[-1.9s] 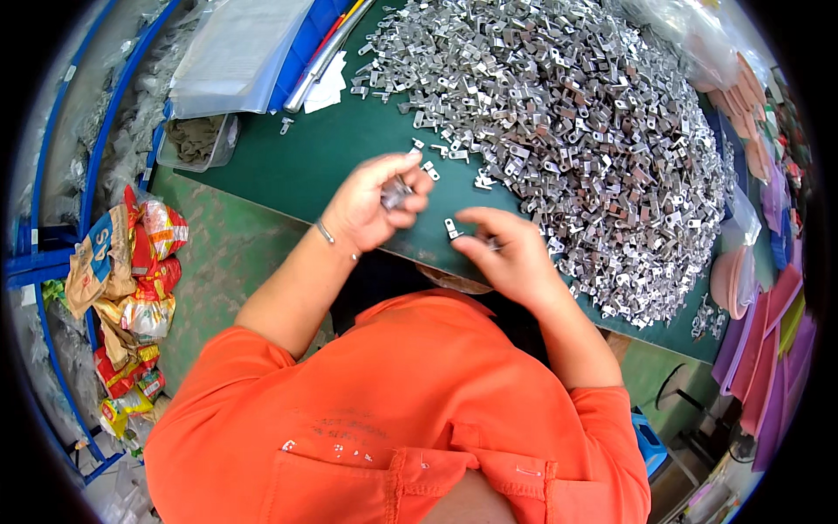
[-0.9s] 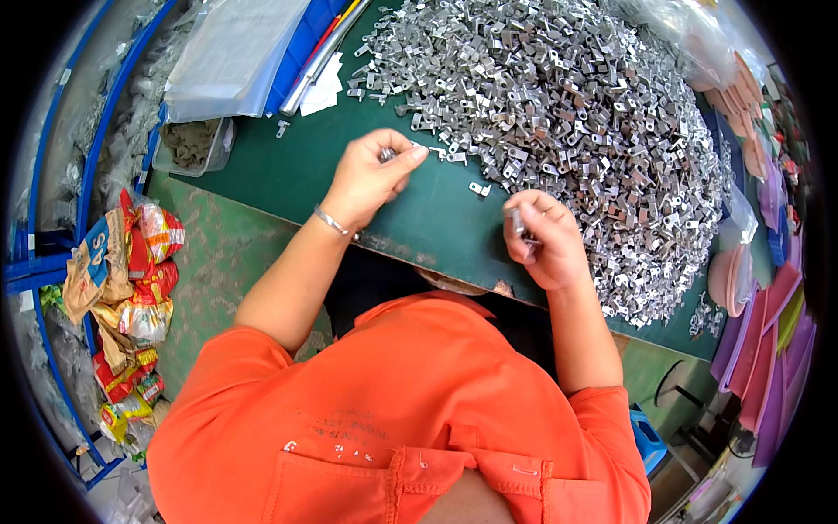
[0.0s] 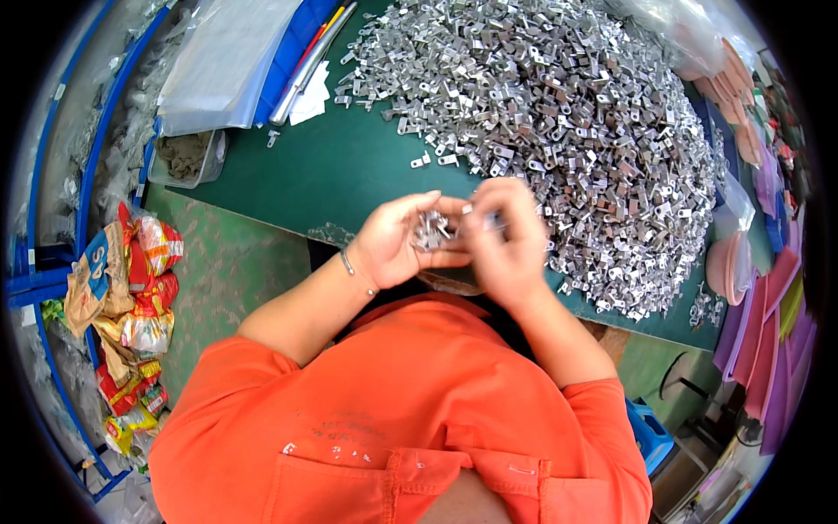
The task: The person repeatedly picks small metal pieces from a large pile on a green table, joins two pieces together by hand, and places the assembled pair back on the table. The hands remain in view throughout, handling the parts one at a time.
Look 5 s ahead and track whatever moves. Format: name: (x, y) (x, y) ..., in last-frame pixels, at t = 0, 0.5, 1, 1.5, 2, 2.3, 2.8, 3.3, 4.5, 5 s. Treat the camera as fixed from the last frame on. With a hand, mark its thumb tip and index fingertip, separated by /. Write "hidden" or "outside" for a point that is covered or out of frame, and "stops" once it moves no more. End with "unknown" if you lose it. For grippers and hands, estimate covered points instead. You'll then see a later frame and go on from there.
handful of small metal brackets: (432, 231) (381, 287) hidden hidden hidden hidden hidden hidden hidden hidden
left hand: (431, 193)/(467, 205) (389, 263)/(394, 275) (426, 287)/(429, 271) (436, 219)/(440, 163) (434, 238)/(436, 227) (440, 233)/(449, 235) (448, 222)/(442, 217) (443, 208)/(452, 205) (440, 205)/(437, 201) (438, 217)/(444, 209)
right hand: (471, 217)/(478, 213) (526, 155)/(529, 141) (478, 145)/(473, 108) (464, 241)/(454, 203) (484, 256)/(500, 241) (490, 257)/(490, 242) (481, 234)/(488, 225) (525, 226)/(517, 228) (758, 167)/(750, 165) (494, 248)/(499, 238)

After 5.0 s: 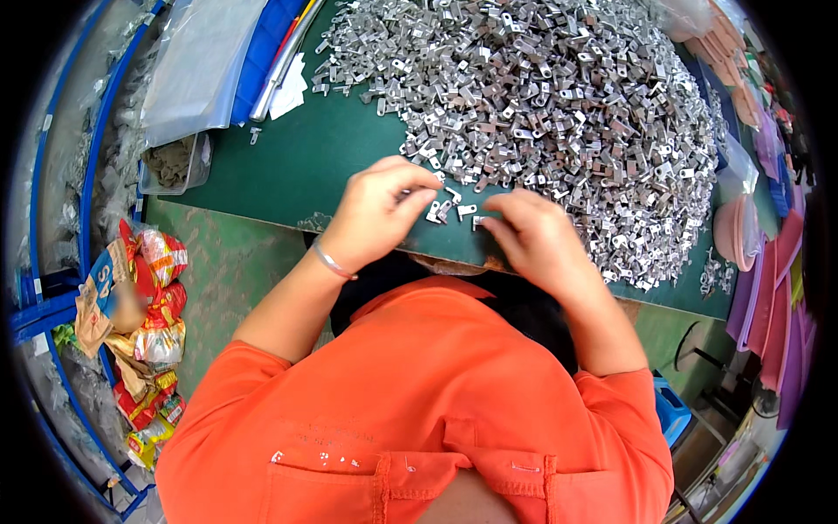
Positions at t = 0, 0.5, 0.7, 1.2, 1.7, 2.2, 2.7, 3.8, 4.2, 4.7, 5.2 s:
handful of small metal brackets: hidden (428, 205) (430, 215) (423, 209) (385, 216) (395, 230) (405, 245) hidden hidden (423, 171) (432, 206)
small metal bracket: hidden hidden hidden hidden (434, 211) (432, 216) (453, 212) hidden hidden hidden hidden
small metal bracket: hidden hidden hidden hidden (447, 211) (446, 215) (485, 219) hidden hidden hidden hidden
left hand: (428, 195)/(434, 186) (458, 212)/(458, 205) (464, 229)/(464, 217) (455, 215)/(453, 194) (393, 184)/(403, 175) (433, 225)/(437, 212) (436, 201)/(443, 206) (433, 201)/(437, 188) (431, 211)/(433, 197) (457, 173)/(439, 163) (446, 210)/(445, 199)
right hand: (490, 222)/(494, 211) (502, 234)/(490, 229) (515, 229)/(492, 229) (483, 224)/(480, 211) (489, 225)/(478, 223) (449, 222)/(455, 211) (499, 198)/(492, 219) (506, 209)/(508, 203) (498, 210)/(495, 204) (490, 196)/(484, 182) (491, 208)/(509, 207)

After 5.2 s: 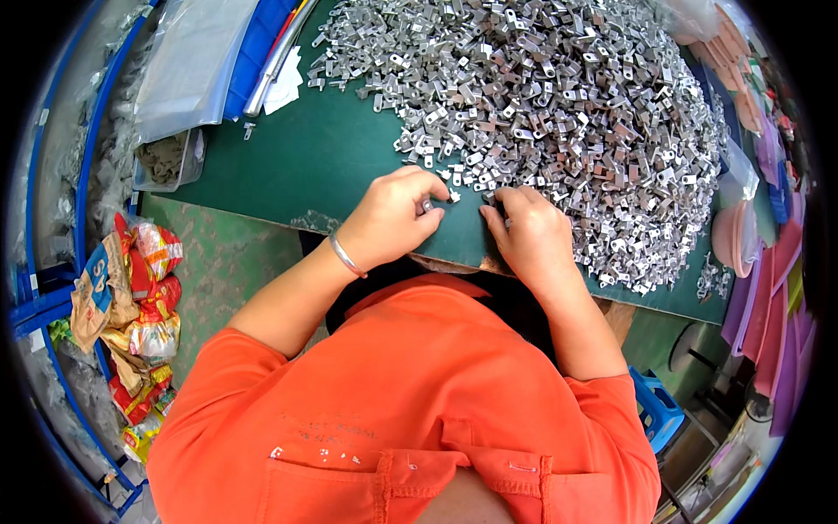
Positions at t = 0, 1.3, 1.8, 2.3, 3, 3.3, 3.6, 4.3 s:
handful of small metal brackets: (427, 206) (391, 174) (407, 205) (390, 192) (406, 226) (400, 219) (416, 263) hidden
left hand: (441, 210)/(440, 199) (423, 173)/(422, 176) (427, 170)/(437, 186) (422, 199)/(414, 198) (434, 240)/(423, 226) (431, 229)/(431, 225) (423, 206)/(452, 227) (426, 222)/(439, 222)
right hand: (487, 209)/(506, 207) (496, 195)/(498, 186) (488, 183)/(489, 191) (450, 238)/(448, 217) (477, 187)/(488, 187) (477, 199)/(471, 196) (435, 250)/(430, 235) (509, 209)/(500, 195)

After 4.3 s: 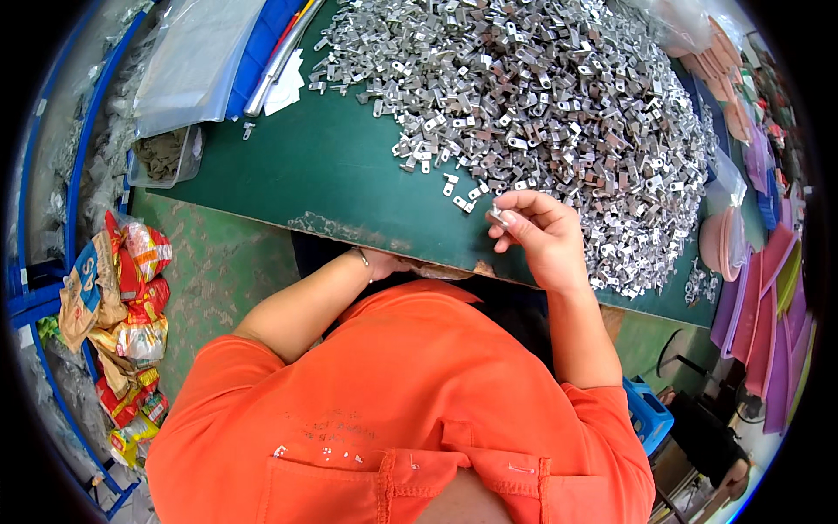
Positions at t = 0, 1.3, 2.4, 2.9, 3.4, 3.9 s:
left hand: (419, 227)/(432, 228) (448, 184)/(443, 177) (389, 173)/(403, 144) (422, 211)/(425, 200) (429, 198)/(442, 197) (427, 234)/(415, 218)
right hand: (502, 215)/(494, 201) (519, 214)/(519, 213) (450, 188)/(429, 164) (489, 225)/(485, 208) (469, 239)/(470, 226) (472, 236)/(474, 226)

